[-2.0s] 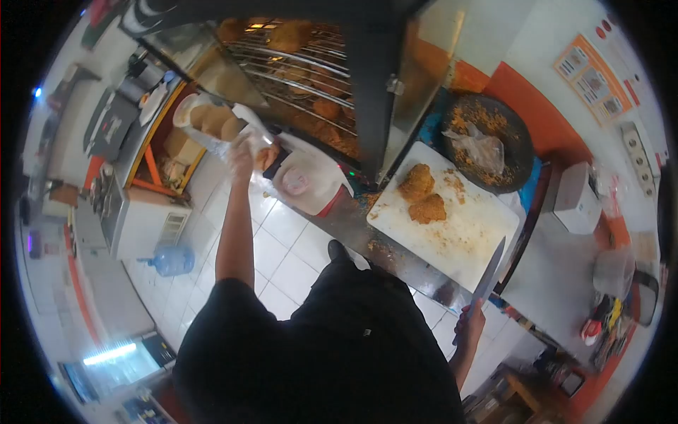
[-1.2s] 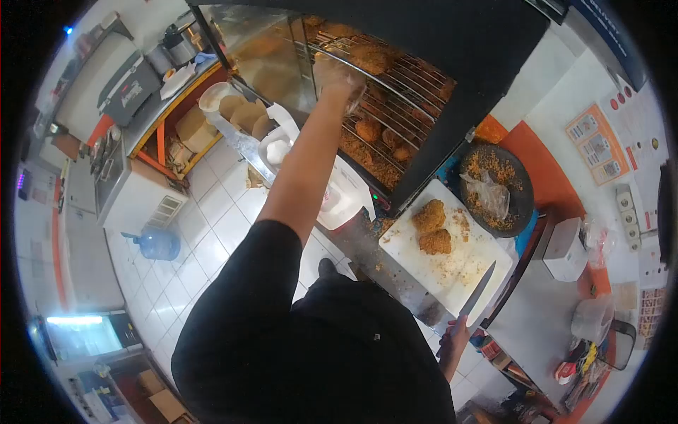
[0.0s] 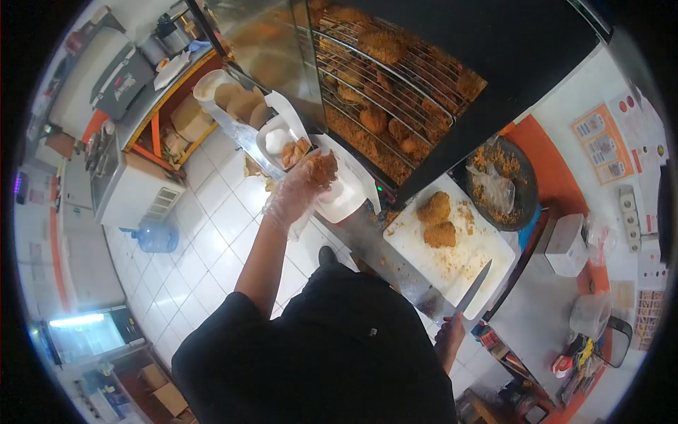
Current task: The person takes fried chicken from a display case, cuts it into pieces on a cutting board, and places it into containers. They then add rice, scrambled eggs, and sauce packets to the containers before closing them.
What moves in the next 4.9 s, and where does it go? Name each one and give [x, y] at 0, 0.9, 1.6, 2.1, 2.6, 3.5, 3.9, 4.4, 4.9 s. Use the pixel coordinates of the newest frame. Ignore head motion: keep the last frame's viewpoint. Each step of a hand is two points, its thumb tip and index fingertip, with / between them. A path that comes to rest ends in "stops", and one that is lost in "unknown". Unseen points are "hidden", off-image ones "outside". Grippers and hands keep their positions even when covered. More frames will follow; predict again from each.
kitchen knife: [467, 298] [468, 302] [457, 293] [461, 295] [460, 298] [465, 285] [459, 292] [454, 288] [459, 281]
fried chicken piece: [323, 167] hidden hidden hidden hidden [324, 209] stops
fried chicken piece: hidden hidden hidden [398, 92] [327, 175] [326, 218] stops
white order receipt: hidden hidden hidden hidden hidden outside outside [336, 190] [315, 196]
left hand: [306, 163]/[324, 152] [375, 90]/[377, 84] [423, 98]/[429, 87] [386, 102]/[388, 76] [309, 171]/[320, 168] outside [204, 4]/outside [313, 186]/[315, 185] outside
right hand: [463, 313]/[446, 320] [463, 316]/[446, 324] [456, 309]/[437, 318] [456, 311]/[439, 319] [455, 312]/[438, 320] [442, 313]/[442, 308] [455, 304]/[439, 313] [450, 302]/[433, 312] [455, 296]/[440, 307]

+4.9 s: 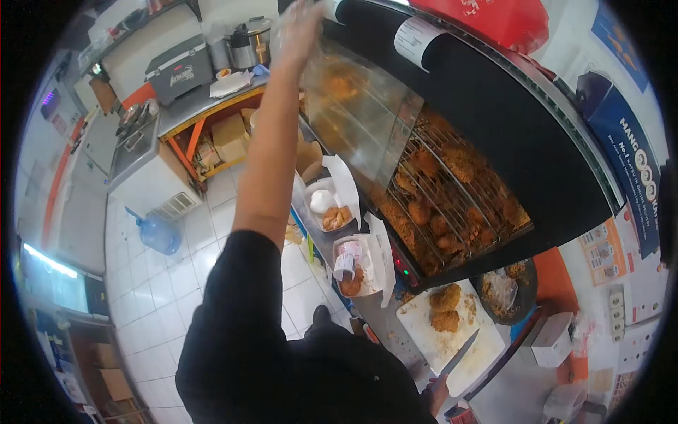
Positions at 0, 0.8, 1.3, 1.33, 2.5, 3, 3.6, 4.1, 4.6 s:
kitchen knife: [453, 361] [447, 360] [438, 360] [439, 360] outside outside outside [482, 411] [477, 390]
red and white takeaway box: [361, 265] [361, 265] [365, 271] [366, 271] [470, 415] [529, 404] [549, 398] stops
black and white takeaway box: [331, 206] [331, 206] [335, 211] [337, 212] [457, 359] [523, 378] [533, 383] stops
fried chicken piece: [351, 276] [351, 276] [358, 277] [359, 277] [461, 409] [532, 403] hidden hidden hidden
fried chicken piece: [351, 285] [351, 285] [350, 286] [351, 286] [457, 421] [531, 411] hidden hidden hidden
white order receipt: [345, 265] [345, 265] [351, 260] [352, 262] [453, 404] [526, 410] hidden hidden hidden
white order receipt: [331, 10] [337, 212] [334, 213] [335, 214] [450, 355] [515, 374] [524, 378] [531, 382] [531, 382]
breaded chicken cutlet: [446, 297] [446, 297] [446, 297] [446, 297] hidden hidden hidden [454, 295] [471, 351]
left hand: [319, 17]/[318, 6] [331, 205]/[328, 199] [355, 244]/[352, 237] [355, 244]/[353, 238] [462, 390]/[459, 388] [525, 400]/[523, 394] [476, 322]/[479, 311] [467, 313]/[457, 294] [470, 361]/[479, 347]
right hand: [447, 374]/[431, 382] [439, 375]/[423, 382] [431, 373]/[415, 380] [430, 373]/[415, 381] outside outside outside [470, 421]/[456, 421] [471, 402]/[457, 406]

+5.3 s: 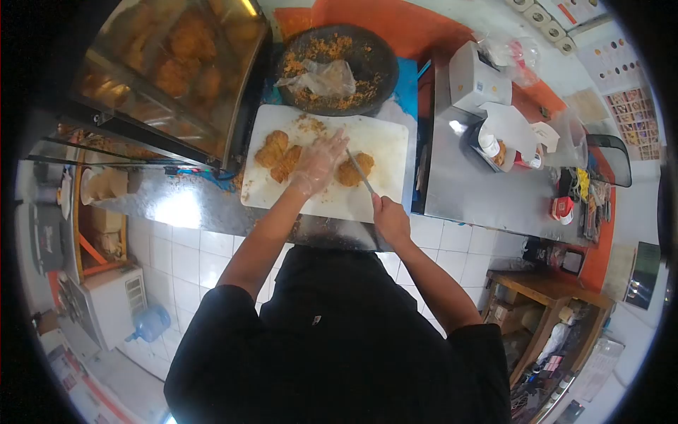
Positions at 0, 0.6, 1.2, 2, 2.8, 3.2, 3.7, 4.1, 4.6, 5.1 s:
kitchen knife: [366, 181] [365, 182] [363, 189] [356, 198] [375, 182] [384, 173] [385, 167] [355, 204] [335, 193] [331, 189]
breaded chicken cutlet: [286, 164] [286, 164] [286, 164] [286, 164] [286, 164] [286, 164] [286, 164] [303, 165] [320, 179] [321, 178]
left hand: [332, 160]/[343, 140] [328, 162]/[341, 142] [319, 170]/[336, 150] [320, 180]/[331, 157] [338, 165]/[353, 143] [347, 157]/[358, 128] [325, 145]/[330, 123] [292, 183]/[295, 163] [298, 175]/[316, 152] [293, 168]/[314, 148]
right hand: [376, 195]/[381, 209] [371, 196]/[379, 207] [371, 204]/[380, 216] [364, 212]/[374, 223] [381, 196]/[390, 206] [389, 190]/[399, 200] [391, 187]/[400, 202] [371, 221]/[373, 236] [343, 204]/[349, 219] [338, 202]/[347, 215]

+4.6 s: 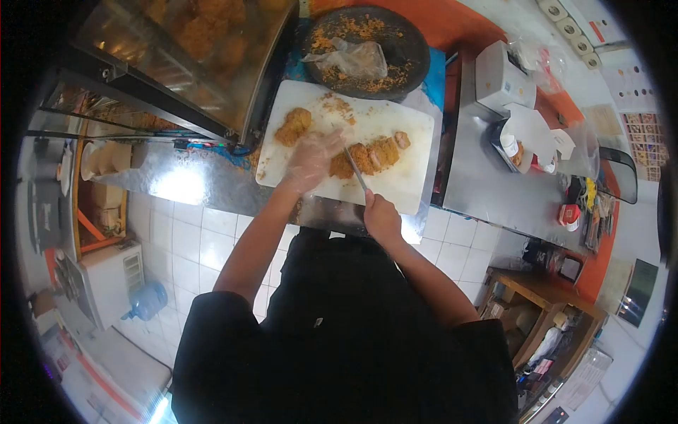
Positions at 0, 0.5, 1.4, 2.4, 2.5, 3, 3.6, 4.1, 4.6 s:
kitchen knife: [360, 178] [357, 174] [342, 185] [362, 167] [367, 167] [364, 172] [352, 173] [303, 151] [303, 153]
left hand: [323, 156]/[344, 134] [318, 148]/[342, 129] [306, 163]/[323, 141] [329, 135]/[353, 117] [335, 139]/[357, 120] [336, 139]/[353, 122] [294, 148]/[288, 120] [272, 140]/[282, 119] [274, 143]/[289, 120]
right hand: [369, 191]/[372, 206] [364, 188]/[370, 201] [347, 202]/[355, 214] [362, 183]/[367, 197] [367, 187]/[372, 200] [362, 186]/[368, 198] [361, 195]/[357, 216] [313, 169]/[320, 183] [307, 174]/[317, 189]

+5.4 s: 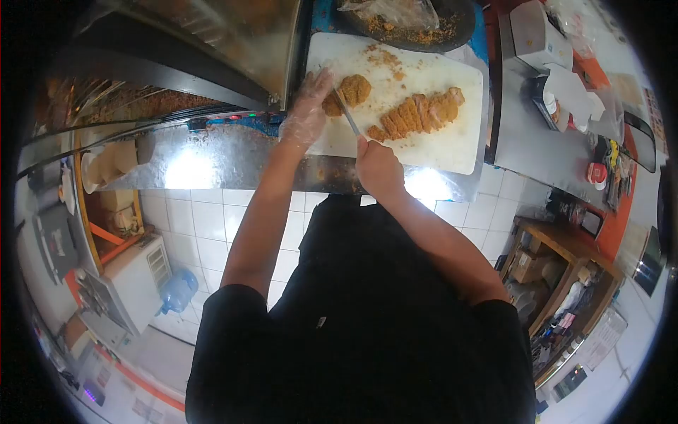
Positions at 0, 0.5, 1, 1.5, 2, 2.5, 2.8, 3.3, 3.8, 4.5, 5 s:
kitchen knife: [351, 120] [352, 117] [344, 132] [366, 118] [368, 109] [387, 102] [385, 109] [397, 118] [438, 120] [393, 82] [386, 82]
breaded chicken cutlet: [347, 94] [347, 94] [347, 94] [347, 94] [357, 82] [363, 80] [367, 81] [351, 95] [356, 88] [382, 65] [382, 65]
left hand: [312, 106]/[332, 74] [317, 101]/[331, 70] [312, 118]/[323, 81] [328, 98]/[343, 64] [335, 91]/[356, 65] [346, 85]/[366, 60] [344, 87]/[366, 67] [329, 133]/[323, 106] [382, 97]/[352, 75] [344, 66]/[353, 40] [339, 69]/[348, 45]
right hand: [361, 139]/[368, 160] [365, 136]/[372, 158] [353, 150]/[361, 166] [378, 141]/[386, 157] [376, 131]/[381, 146] [402, 127]/[409, 148] [395, 129]/[403, 141] [410, 140]/[414, 172] [455, 142]/[454, 171] [409, 93]/[414, 111] [403, 97]/[415, 113]

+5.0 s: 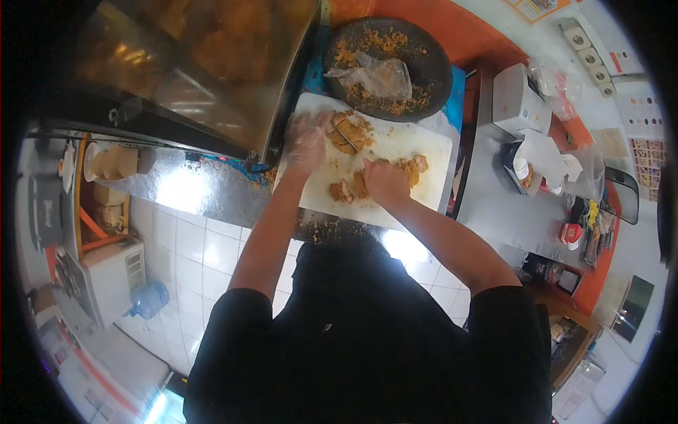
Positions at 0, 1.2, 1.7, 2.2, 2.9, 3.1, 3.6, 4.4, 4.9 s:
kitchen knife: [354, 147] [353, 156] [400, 190] [415, 204] [426, 211] [430, 212] [425, 219] [411, 218] [414, 222]
breaded chicken cutlet: [349, 132] [349, 132] [355, 136] [361, 144] [216, 205] [146, 205] [112, 161] [160, 177] [203, 190]
brown paper cup container: [125, 162] [125, 162] [125, 162] [125, 162] [125, 162] [125, 162] [127, 157] [197, 182] [204, 189]
left hand: [315, 132]/[326, 110] [329, 143]/[333, 119] [360, 165]/[368, 129] [363, 153]/[372, 138] [190, 203]/[205, 183] [122, 208]/[129, 194] [112, 155]/[113, 159] [192, 195]/[189, 188] [98, 168]/[98, 170]
right hand: [366, 163]/[377, 177] [358, 179]/[366, 189] [414, 207]/[412, 235] [425, 221]/[418, 246] [438, 223]/[429, 244] [441, 225]/[433, 248] [429, 251]/[436, 263] [410, 243]/[421, 260] [415, 251]/[415, 268]

